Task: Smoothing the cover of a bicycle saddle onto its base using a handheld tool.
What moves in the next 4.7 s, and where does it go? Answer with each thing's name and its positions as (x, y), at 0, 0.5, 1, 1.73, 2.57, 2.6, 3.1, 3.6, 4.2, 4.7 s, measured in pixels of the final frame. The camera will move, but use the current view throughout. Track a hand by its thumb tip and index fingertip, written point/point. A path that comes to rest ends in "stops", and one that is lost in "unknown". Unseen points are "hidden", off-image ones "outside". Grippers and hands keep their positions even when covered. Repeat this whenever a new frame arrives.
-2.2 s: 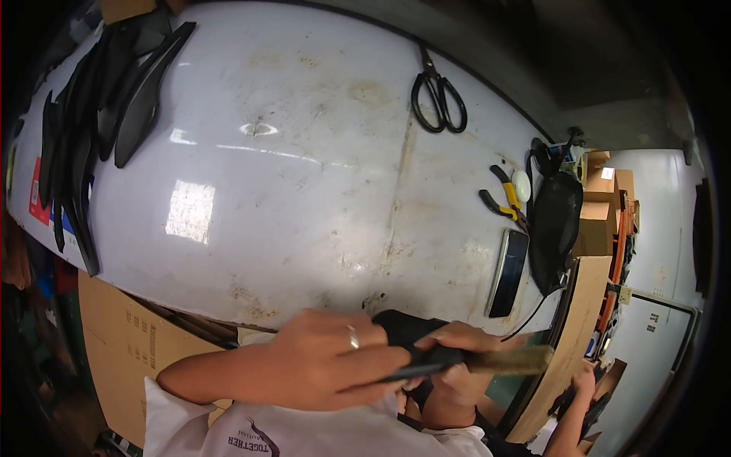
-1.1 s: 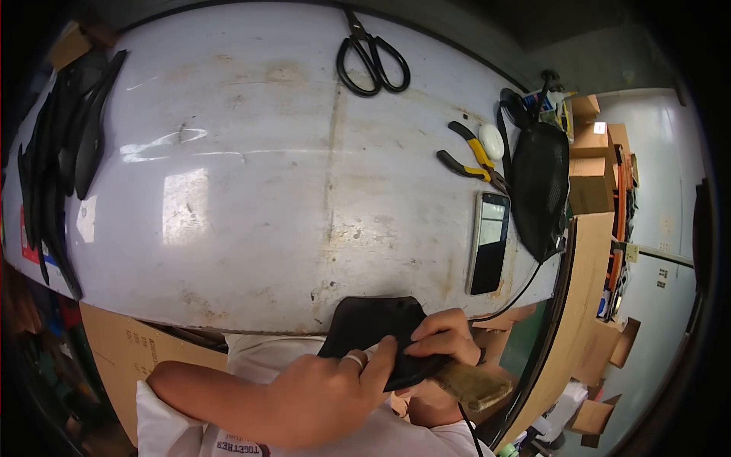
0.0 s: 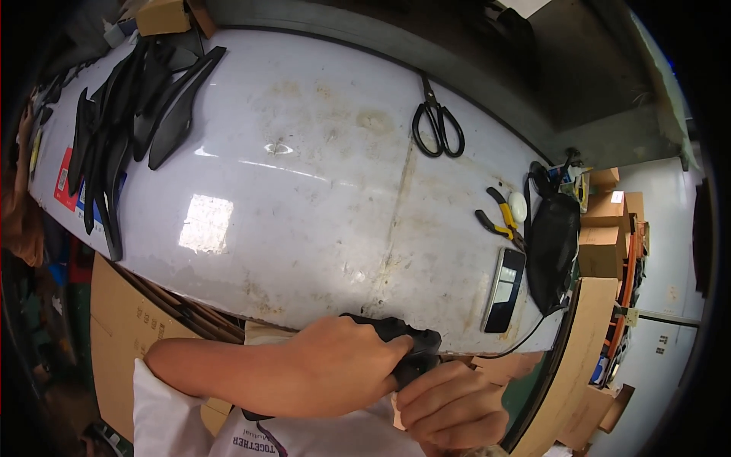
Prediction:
tape-wrapped smoothing tool: (451, 420) (446, 416) (435, 406) (424, 409) (398, 430) (395, 432) (444, 426) (459, 415) (511, 393) (459, 429)
black covered bicycle saddle: (383, 348) (384, 350) (380, 345) (370, 346) (418, 333) (421, 331) (440, 318) (432, 335) (403, 354) (335, 359)
left hand: (384, 378)/(404, 343) (394, 374)/(402, 340) (393, 372)/(393, 340) (361, 376)/(393, 338) (352, 396)/(383, 352) (355, 394)/(386, 349) (389, 387)/(420, 325) (365, 406)/(400, 346) (331, 401)/(380, 362) (362, 367)/(379, 334)
right hand: outside/(433, 450) outside/(423, 445) outside/(410, 443) outside/(406, 448) outside outside outside/(438, 444) (456, 449)/(445, 429) (494, 428)/(495, 398) outside/(443, 430)

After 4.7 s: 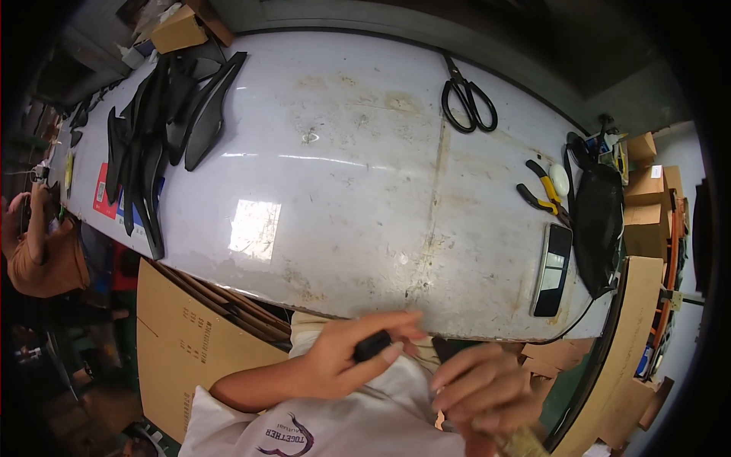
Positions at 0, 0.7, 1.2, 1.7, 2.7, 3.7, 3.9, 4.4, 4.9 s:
tape-wrapped smoothing tool: (500, 420) (439, 368) (440, 348) (449, 355) (499, 312) (462, 353) (449, 351) (498, 344) (510, 340)
black covered bicycle saddle: (373, 345) (404, 341) (400, 351) (398, 358) (360, 366) (355, 357) (348, 357) (356, 345) (366, 340)
left hand: (402, 353)/(419, 317) (426, 337)/(428, 333) (425, 348)/(426, 339) (416, 353)/(424, 340) (387, 360)/(406, 342) (386, 351)/(408, 335) (381, 352)/(400, 341) (385, 347)/(402, 341) (386, 349)/(399, 333)
right hand: outside/(484, 422) (412, 444)/(420, 422) (419, 441)/(429, 422) (435, 441)/(442, 422) (483, 374)/(458, 376) outside/(441, 432) (420, 454)/(418, 427) (459, 427)/(457, 406) (467, 332)/(481, 308)

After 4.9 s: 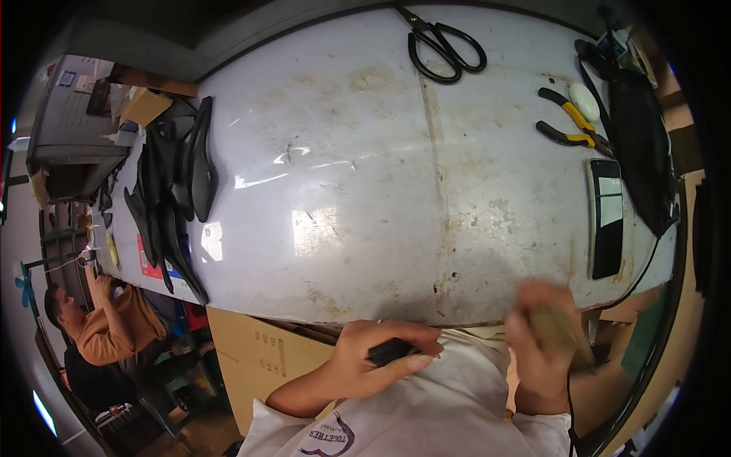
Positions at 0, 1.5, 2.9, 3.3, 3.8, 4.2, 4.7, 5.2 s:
tape-wrapped smoothing tool: (554, 331) (534, 158) stops
black covered bicycle saddle: (391, 351) (341, 294) hidden hidden hidden hidden hidden hidden
black forked saddle cover: (203, 163) (203, 163) (204, 160) (378, 208) (495, 221) (608, 124) (304, 139) (324, 116)
left hand: (418, 354)/(433, 334) (337, 304)/(343, 262) (231, 175)/(212, 169) (362, 255)/(349, 202) outside outside (311, 81)/(345, 89) (335, 55)/(365, 80)
right hand: (506, 324)/(521, 291) (409, 326)/(419, 298) (646, 251)/(644, 225) (471, 235)/(477, 192) (569, 237)/(587, 220) (684, 178)/(669, 162) outside unknown

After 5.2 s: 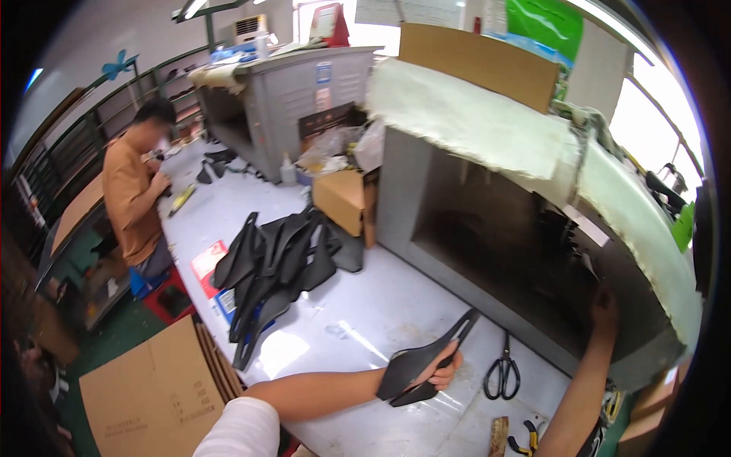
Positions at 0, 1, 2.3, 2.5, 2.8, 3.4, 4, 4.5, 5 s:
black forked saddle cover: (423, 366) (413, 436) outside outside outside (447, 452) outside outside outside
glossy black saddle base: (548, 328) outside outside outside outside outside outside outside outside
left hand: (454, 340)/(454, 365) (421, 387)/(421, 421) outside outside outside/(427, 449) (411, 453)/(434, 435) outside/(426, 441) outside/(444, 429) (428, 449)/(450, 422)
right hand: (597, 291)/(593, 286) outside outside outside outside outside/(447, 445) outside/(439, 451) outside outside

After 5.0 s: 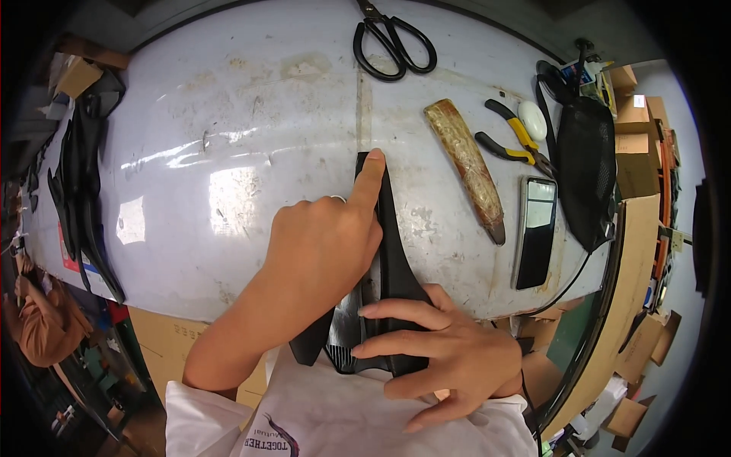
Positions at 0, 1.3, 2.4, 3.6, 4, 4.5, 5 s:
black forked saddle cover: (377, 274) (363, 278) (352, 263) (337, 348) (360, 382) (368, 378) (345, 326)
glossy black saddle base: (365, 280) (368, 278) (352, 263) (337, 348) (360, 382) (368, 378) (345, 326)
left hand: (364, 224)/(369, 158) (334, 374)/(366, 306) (343, 365)/(330, 289) (326, 343)/(333, 343) (359, 384)/(345, 380) (358, 381)/(355, 375) (284, 293)/(302, 260)
right hand: (407, 398)/(405, 380) (377, 363)/(391, 299) (372, 354)/(383, 290) (394, 416)/(382, 373) (389, 340)/(375, 338) (381, 403)/(376, 392) (407, 327)/(403, 300)

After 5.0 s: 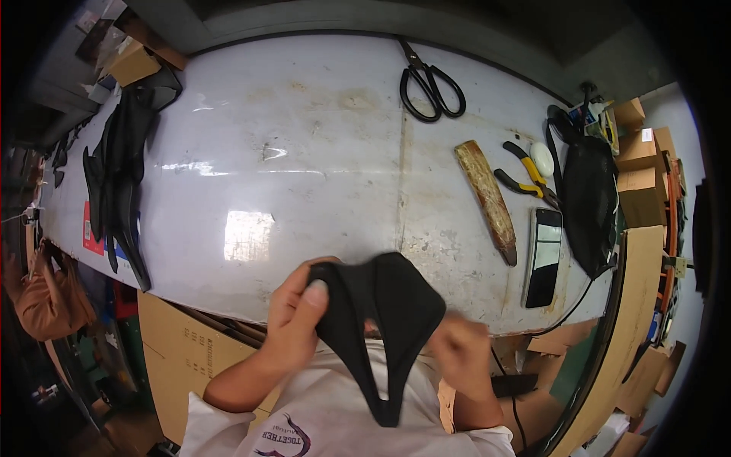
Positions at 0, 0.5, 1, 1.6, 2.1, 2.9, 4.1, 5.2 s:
tape-wrapped smoothing tool: (487, 201) (487, 201) (487, 201) (524, 334) (454, 389) (450, 386) (478, 397) (522, 397)
black forked saddle cover: (377, 326) (384, 359) (383, 370) (387, 361) (382, 366) (392, 356) (398, 350) (358, 355)
glossy black saddle base: (377, 326) (384, 359) (383, 370) (387, 361) (382, 366) (392, 356) (398, 350) (358, 355)
left hand: (325, 292)/(342, 266) (382, 338)/(386, 312) (411, 349)/(406, 302) (427, 339)/(422, 323) (414, 340)/(426, 323) (406, 342)/(421, 329) (402, 345)/(414, 326) (356, 345)/(363, 327)
right hand: (428, 333)/(425, 310) (417, 327)/(423, 280) (419, 303)/(413, 294) (507, 340)/(508, 316) (404, 423)/(425, 410) (451, 421)/(455, 408) (485, 406)/(479, 387) (491, 404)/(510, 369)

